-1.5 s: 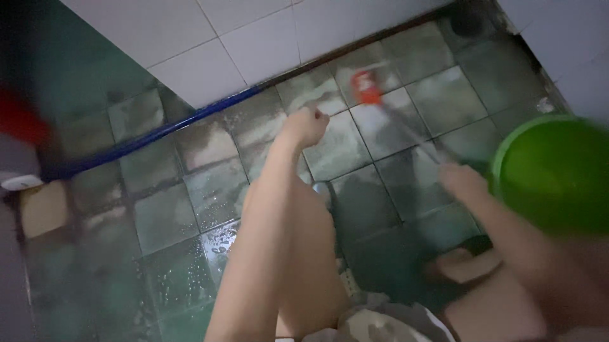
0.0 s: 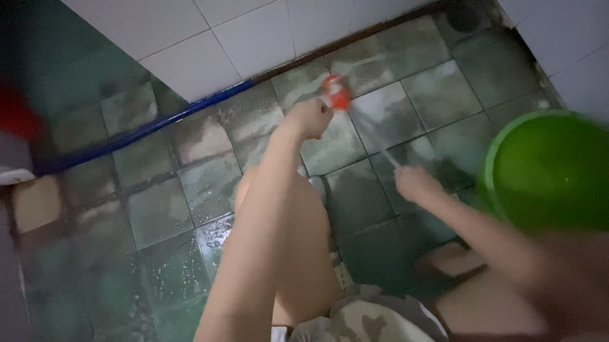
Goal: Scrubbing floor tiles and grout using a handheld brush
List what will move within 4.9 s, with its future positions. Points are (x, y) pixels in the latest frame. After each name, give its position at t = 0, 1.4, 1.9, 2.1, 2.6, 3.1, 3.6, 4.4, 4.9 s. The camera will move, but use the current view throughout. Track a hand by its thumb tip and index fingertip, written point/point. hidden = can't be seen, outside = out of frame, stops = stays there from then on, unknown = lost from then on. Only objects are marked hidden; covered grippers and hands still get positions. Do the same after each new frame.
red scrub brush with metal handle: (366, 131) (376, 126) (361, 136) (399, 119) (369, 134) (379, 134) (363, 135) (330, 136) (421, 114)
left hand: (329, 115)/(327, 122) (321, 111)/(319, 121) (319, 110)/(319, 121) (316, 111)/(314, 120) (317, 111)/(319, 119) (315, 107)/(314, 119) (319, 109)/(319, 119) (320, 115)/(317, 123) (300, 115)/(303, 123)
right hand: (401, 177)/(405, 187) (416, 176)/(420, 182) (404, 180)/(409, 188) (432, 174)/(436, 184) (412, 174)/(418, 176) (402, 180)/(408, 185) (411, 170)/(415, 165) (380, 171)/(384, 173) (424, 173)/(429, 177)

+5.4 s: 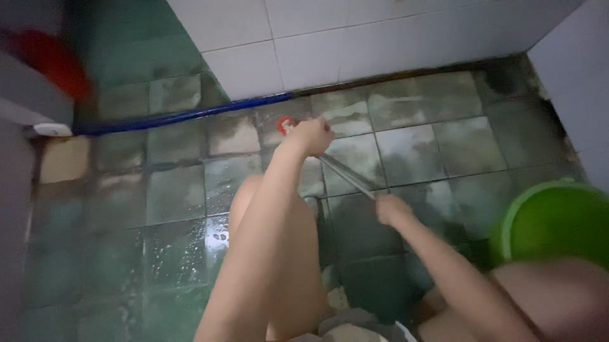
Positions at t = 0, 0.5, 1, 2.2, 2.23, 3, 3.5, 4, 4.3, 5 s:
red scrub brush with metal handle: (330, 162) (427, 156) (359, 159) (364, 156) (356, 161) (370, 152) (301, 141) (283, 128) (257, 135) (261, 170)
left hand: (330, 132)/(326, 131) (305, 148)/(307, 156) (327, 150)/(327, 157) (332, 147)/(326, 155) (332, 149)/(328, 155) (324, 148)/(320, 158) (336, 162)/(332, 160) (320, 140)/(310, 134) (252, 151)/(251, 149) (246, 216)/(246, 212)
right hand: (377, 208)/(381, 209) (420, 207)/(424, 212) (397, 202)/(403, 209) (384, 209)/(384, 216) (381, 212)/(382, 220) (381, 209)/(386, 210) (333, 172)/(331, 180) (315, 151)/(317, 150) (369, 125)/(362, 129) (350, 114)/(342, 112)

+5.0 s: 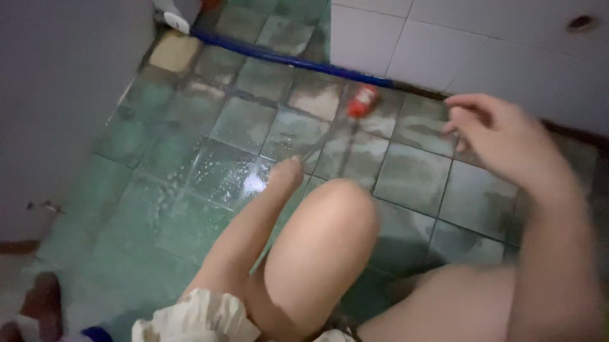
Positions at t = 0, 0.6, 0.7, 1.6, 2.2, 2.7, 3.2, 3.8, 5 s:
red scrub brush with metal handle: (326, 136) (338, 134) (327, 126) (276, 116) (355, 135) (306, 92) (387, 107) (294, 93) (369, 120)
left hand: (293, 168)/(294, 165) (304, 171)/(304, 166) (294, 160)/(294, 158) (263, 163)/(256, 157) (318, 156)/(315, 162) (272, 104)/(267, 106) (343, 118)/(340, 119) (246, 110)/(247, 102) (319, 144)/(322, 141)
right hand: (459, 112)/(449, 108) (471, 112)/(460, 109) (485, 112)/(472, 109) (517, 110)/(502, 104) (535, 102)/(514, 102) (556, 97)/(517, 105) (545, 89)/(509, 98) (530, 87)/(498, 93) (539, 86)/(508, 97)

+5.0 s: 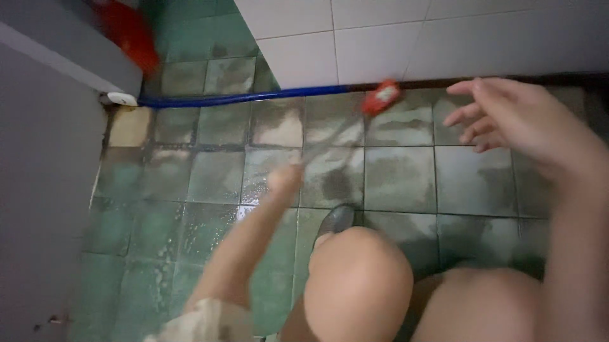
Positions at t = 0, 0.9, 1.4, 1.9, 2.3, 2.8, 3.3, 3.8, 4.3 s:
red scrub brush with metal handle: (335, 136) (323, 135) (317, 149) (340, 164) (248, 168) (281, 171) (322, 160) (272, 156) (289, 155)
left hand: (294, 176)/(296, 171) (290, 178)/(288, 174) (285, 193)/(286, 194) (305, 203)/(308, 201) (254, 211)/(252, 218) (269, 218)/(266, 221) (301, 202)/(300, 205) (273, 204)/(276, 206) (280, 204)/(285, 201)
right hand: (473, 83)/(448, 96) (485, 89)/(457, 99) (492, 97)/(468, 106) (504, 121)/(479, 125) (502, 131)/(481, 130) (471, 132)/(451, 133) (471, 129)/(455, 136) (462, 128)/(448, 132) (457, 131)/(449, 134)

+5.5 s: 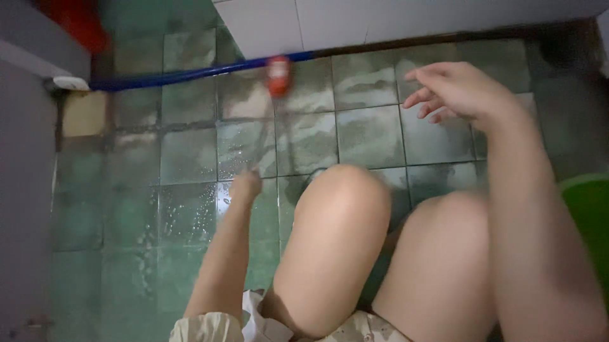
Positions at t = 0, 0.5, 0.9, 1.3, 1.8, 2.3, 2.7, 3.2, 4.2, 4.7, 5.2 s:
red scrub brush with metal handle: (264, 128) (307, 131) (271, 133) (275, 140) (243, 150) (189, 186) (187, 183) (202, 189) (233, 211) (214, 229) (235, 223)
left hand: (255, 173)/(256, 182) (279, 174)/(270, 178) (278, 193)/(280, 199) (259, 182)/(252, 194) (244, 190)/(246, 205) (207, 223)/(213, 227) (196, 225)/(199, 233) (192, 236)/(191, 252) (214, 258)/(213, 269) (196, 283)/(195, 293) (213, 271)/(211, 284)
right hand: (419, 71)/(406, 81) (422, 76)/(408, 85) (428, 76)/(416, 86) (411, 73)/(402, 81) (357, 84)/(359, 90) (339, 76)/(342, 81) (347, 78)/(345, 79) (354, 82)/(354, 81) (322, 95)/(325, 96) (328, 96)/(331, 99) (328, 98)/(329, 100)

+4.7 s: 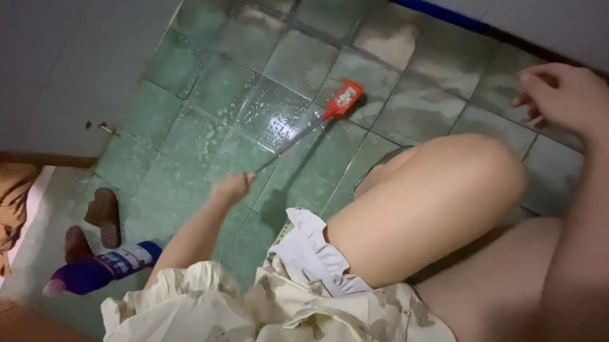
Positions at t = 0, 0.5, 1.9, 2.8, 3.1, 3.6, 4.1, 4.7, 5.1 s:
red scrub brush with metal handle: (292, 142) (312, 148) (259, 120) (269, 129) (290, 141) (280, 144) (270, 149) (253, 132) (262, 150)
left hand: (256, 176)/(248, 184) (274, 175)/(264, 185) (256, 161)/(253, 179) (245, 166)/(237, 183) (260, 175)/(252, 185) (251, 180)/(240, 192) (241, 186)/(231, 200) (237, 178)/(234, 181) (232, 183)/(222, 194)
right hand: (523, 77)/(515, 82) (519, 79)/(511, 82) (525, 80)/(518, 85) (513, 84)/(507, 90) (516, 88)/(505, 93) (516, 87)/(508, 91) (512, 87)/(503, 87) (513, 85)/(510, 86) (509, 85)/(502, 85)

